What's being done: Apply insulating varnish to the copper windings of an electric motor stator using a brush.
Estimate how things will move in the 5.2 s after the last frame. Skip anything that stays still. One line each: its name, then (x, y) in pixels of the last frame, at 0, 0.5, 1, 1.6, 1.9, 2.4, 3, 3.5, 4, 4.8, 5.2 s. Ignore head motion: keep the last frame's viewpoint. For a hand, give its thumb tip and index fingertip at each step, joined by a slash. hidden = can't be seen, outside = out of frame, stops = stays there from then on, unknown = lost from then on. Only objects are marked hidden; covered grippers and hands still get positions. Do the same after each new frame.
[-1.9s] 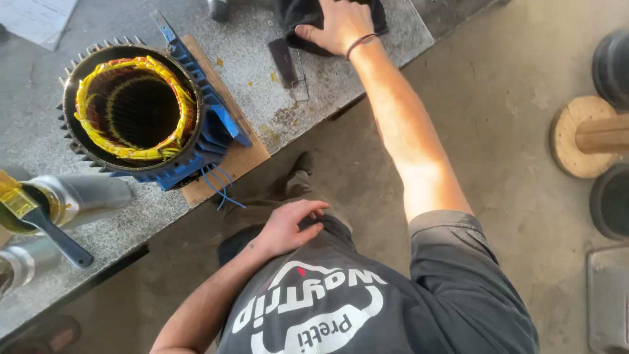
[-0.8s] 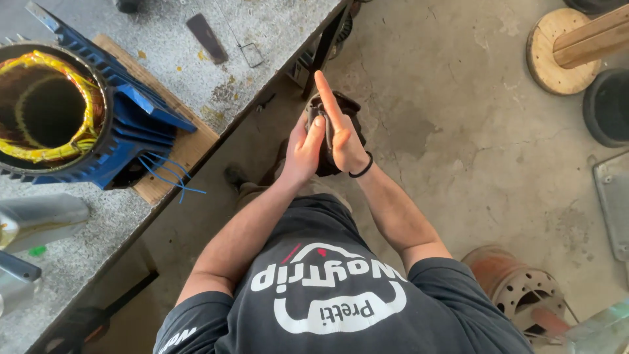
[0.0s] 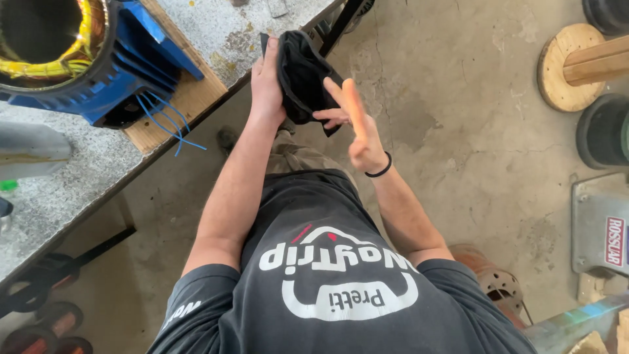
black cloth rag: (305, 79) (364, 119) (310, 101) (316, 121) (317, 130) (323, 135) (346, 149) (304, 126) (313, 120) (328, 130) (306, 120)
left hand: (271, 41)/(293, 49) (360, 134)/(362, 83) (290, 83)/(301, 93) (309, 98)/(321, 103) (307, 102)/(320, 107) (289, 116)/(306, 125) (359, 170)/(363, 153) (292, 109)/(293, 103) (307, 109)/(308, 99) (346, 132)/(337, 115) (312, 114)/(308, 105)
right hand: (339, 159)/(335, 88) (405, 134)/(365, 95) (337, 160)/(322, 118) (327, 127)/(332, 98) (330, 140)/(329, 104) (421, 121)/(369, 90) (366, 143)/(343, 119) (327, 162)/(336, 120) (464, 135)/(406, 105) (365, 105)/(338, 105) (326, 139)/(328, 111)

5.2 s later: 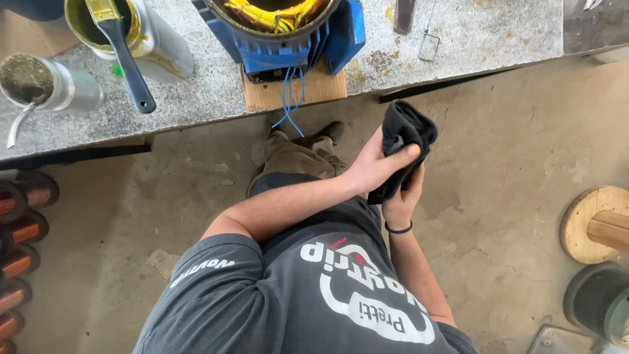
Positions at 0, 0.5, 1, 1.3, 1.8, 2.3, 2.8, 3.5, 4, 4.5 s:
black cloth rag: (403, 146) (483, 82) (511, 48) (511, 48) (511, 48) (511, 48) (511, 48) (511, 48) (511, 25) (331, 16)
blue finned motor stator: (280, 29) (280, 29) (280, 29) (325, 54) (360, 75) (403, 19) (399, 22) (380, 2) outside outside
left hand: (410, 145)/(408, 136) (282, 131)/(275, 98) (253, 56)/outside (262, 57)/outside (251, 11)/outside outside (246, 1)/outside (269, 50)/(306, 20) (239, 49)/(268, 29) (226, 62)/(263, 64)
right hand: (399, 171)/(416, 151) (508, 125)/(522, 107) (415, 98)/(441, 22) (404, 44)/outside (422, 45)/outside (466, 51)/outside (461, 90)/(494, 22) unknown

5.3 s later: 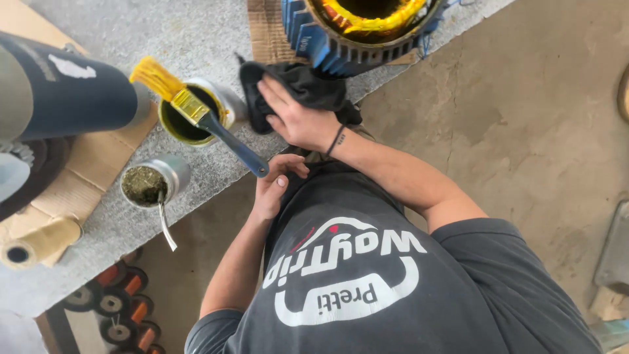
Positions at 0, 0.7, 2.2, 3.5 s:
black cloth rag: (300, 90) (454, 60) (366, 82) (459, 46)
left hand: (285, 181)/(301, 160) (290, 183)/(302, 164) (284, 173)/(293, 158) (288, 166)/(294, 154)
right hand: (269, 121)/(259, 85) (402, 71)/(417, 27) (295, 78)/(298, 12) (453, 21)/(451, 16)

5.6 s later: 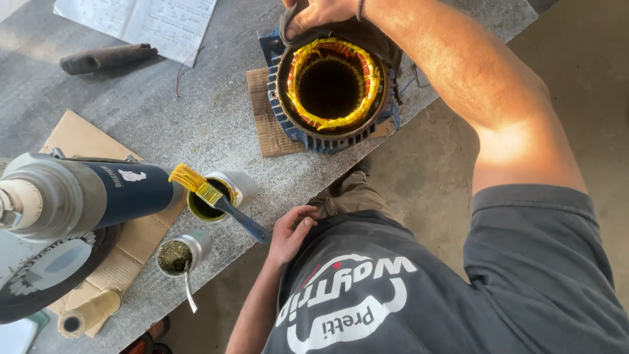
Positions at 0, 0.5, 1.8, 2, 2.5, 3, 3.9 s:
black cloth rag: (354, 35) (365, 27) (358, 34) (373, 37) (410, 91) (498, 151) (398, 140)
left hand: (310, 220)/(313, 210) (316, 218)/(319, 208) (316, 220)/(319, 209) (315, 222)/(318, 211) (308, 224)/(311, 213) (333, 224)/(336, 214) (342, 200)/(315, 192)
right hand: (288, 35)/(294, 17) (308, 29)/(312, 16) (298, 54)/(304, 25) (331, 30)/(345, 13) (398, 117)/(407, 117) (554, 171)/(537, 148) (381, 151)/(371, 139)

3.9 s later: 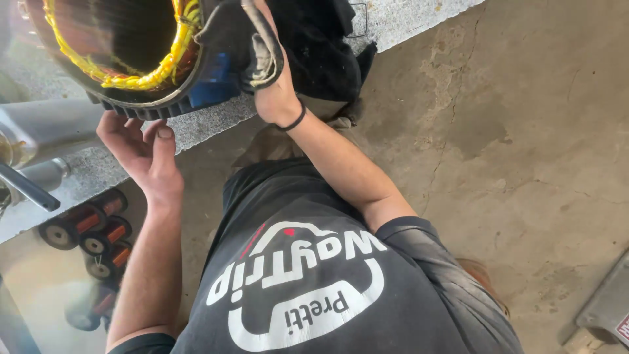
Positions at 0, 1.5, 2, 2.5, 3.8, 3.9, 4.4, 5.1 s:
black cloth rag: (295, 49) (183, 29) (203, 36) (172, 40) (200, 84) (189, 88) (325, 71) outside
blue finned motor stator: (138, 47) (138, 47) (138, 47) (138, 47) (138, 47) (138, 47) (138, 47) (209, 31)
left hand: (165, 132)/(120, 115) (149, 128)/(139, 114) (168, 137)/(160, 127) (180, 154)/(174, 146) (199, 157)/(194, 150) (199, 157)/(195, 150) (161, 159)/(158, 158) (108, 127)/(36, 8)
right hand: (261, 62)/(255, 36) (234, 62)/(220, 20) (220, 85)/(208, 61) (235, 27)/(192, 14) (248, 92)/(244, 86) (235, 89)/(232, 85) (396, 36)/(386, 20) (263, 127)/(272, 33)

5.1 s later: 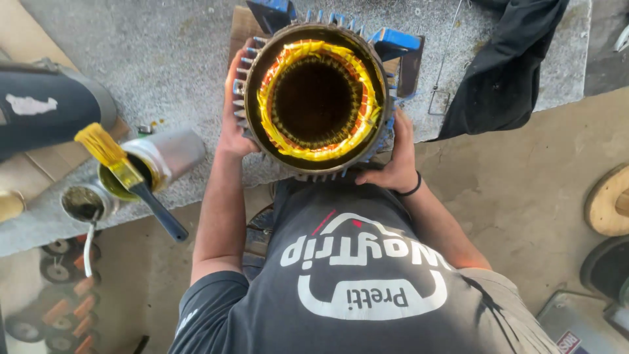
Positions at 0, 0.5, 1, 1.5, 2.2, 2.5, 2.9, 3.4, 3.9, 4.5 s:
blue finned motor stator: (319, 98) (294, 97) (301, 75) (306, 50) (305, 115) (307, 182) (277, 206) (251, 180) (228, 171) (198, 142)
left hand: (261, 150)/(239, 54) (231, 148)/(234, 35) (233, 132)/(233, 25) (238, 99)/outside (253, 162)/(213, 86) (291, 181)/(271, 140) (278, 236)/(255, 208) (242, 226)/(251, 209) (227, 214)/(253, 202) (209, 208)/(236, 187)
right hand: (356, 177)/(394, 112) (341, 134)/(373, 92) (337, 142)/(373, 88) (361, 142)/(402, 77) (419, 73)/(395, 27) (360, 119)/(333, 75) (318, 96)/(312, 95) (265, 65)/(287, 76) (241, 71)/(274, 80) (231, 76)/(276, 73)

